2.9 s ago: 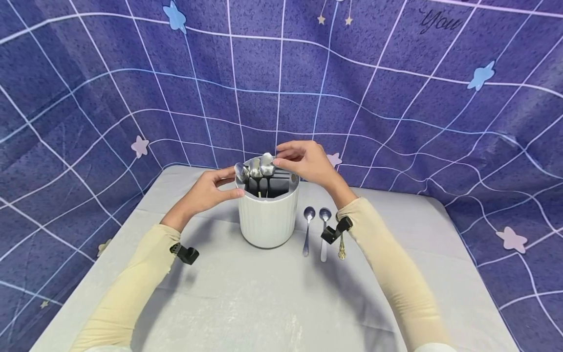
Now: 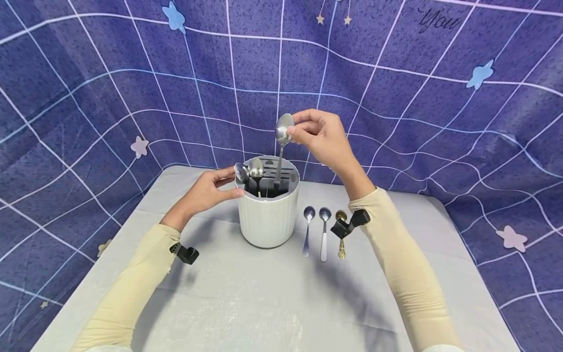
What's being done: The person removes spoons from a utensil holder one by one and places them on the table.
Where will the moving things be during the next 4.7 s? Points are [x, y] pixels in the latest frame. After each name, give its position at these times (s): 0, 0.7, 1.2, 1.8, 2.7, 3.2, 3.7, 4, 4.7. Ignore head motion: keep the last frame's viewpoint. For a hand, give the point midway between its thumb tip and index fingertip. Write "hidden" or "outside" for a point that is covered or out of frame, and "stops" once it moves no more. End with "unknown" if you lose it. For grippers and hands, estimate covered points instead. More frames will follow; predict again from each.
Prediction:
silver spoon: [281, 149] [304, 143] [328, 154] [350, 171] [365, 204] [366, 217] [366, 228] [365, 231] [360, 234]
right hand: [283, 128] [308, 117] [330, 130] [351, 147] [362, 178] [361, 194] [361, 206] [358, 211] [355, 215]

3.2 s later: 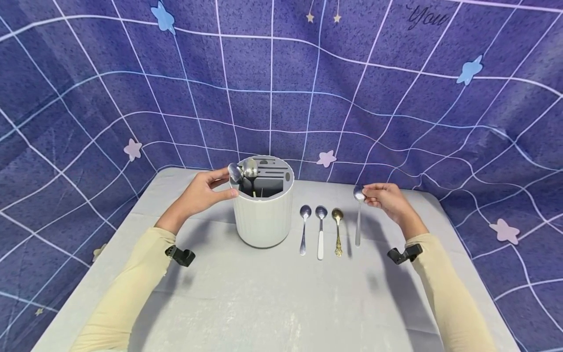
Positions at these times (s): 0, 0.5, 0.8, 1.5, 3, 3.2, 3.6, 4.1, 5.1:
silver spoon: [359, 214] [359, 225] [359, 228] [354, 231] [356, 237] stops
right hand: [355, 191] [356, 203] [354, 208] [350, 212] [356, 195] [347, 185] [322, 168] [282, 157] [248, 164]

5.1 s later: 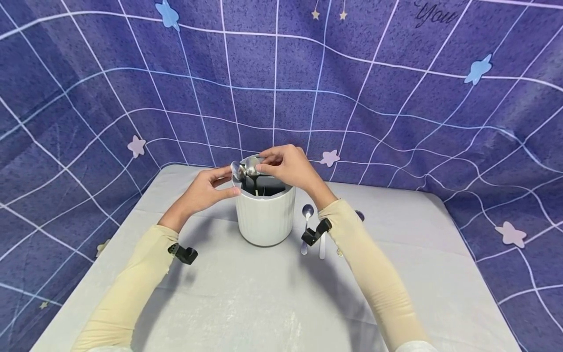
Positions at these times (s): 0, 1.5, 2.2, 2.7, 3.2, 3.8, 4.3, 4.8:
spoon with pale yellow handle: [253, 176] [256, 177] [258, 173] [257, 161] [266, 147] [297, 146] [318, 158] [344, 172]
right hand: [251, 162] [253, 171] [256, 161] [255, 143] [267, 121] [297, 116] [319, 128] [347, 139]

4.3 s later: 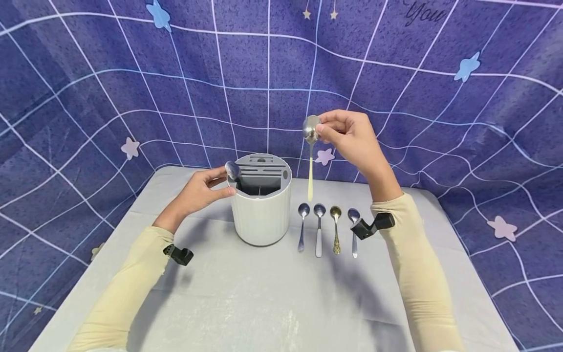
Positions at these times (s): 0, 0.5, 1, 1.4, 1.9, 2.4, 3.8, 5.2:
spoon with pale yellow handle: [311, 156] [335, 169] [353, 190] [363, 205] [369, 217] [371, 223] [370, 234] [369, 225]
right hand: [312, 127] [340, 138] [353, 159] [361, 175] [364, 188] [367, 196] [366, 211] [331, 164]

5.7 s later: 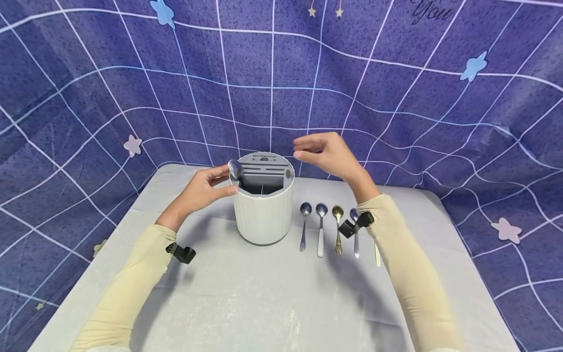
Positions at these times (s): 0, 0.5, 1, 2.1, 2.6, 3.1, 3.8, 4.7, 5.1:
long silver spoon: [236, 172] [236, 172] [236, 172] [237, 175] [244, 175] [249, 169] [249, 150] [275, 128] [302, 133]
right hand: [288, 150] [250, 156] [238, 162] [236, 173] [243, 172] [247, 162] [248, 132] [276, 104] [305, 112]

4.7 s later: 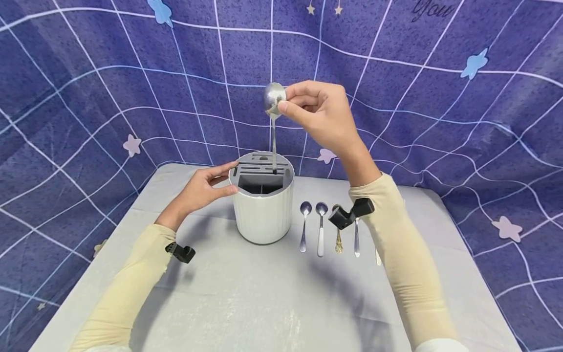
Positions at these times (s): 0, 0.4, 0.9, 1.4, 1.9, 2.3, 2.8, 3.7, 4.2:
long silver spoon: [274, 127] [301, 133] [321, 147] [339, 166] [351, 191] [362, 201] [379, 214] [391, 229] [392, 233]
right hand: [274, 103] [304, 111] [323, 124] [341, 144] [351, 164] [362, 173] [375, 185] [385, 205] [386, 208]

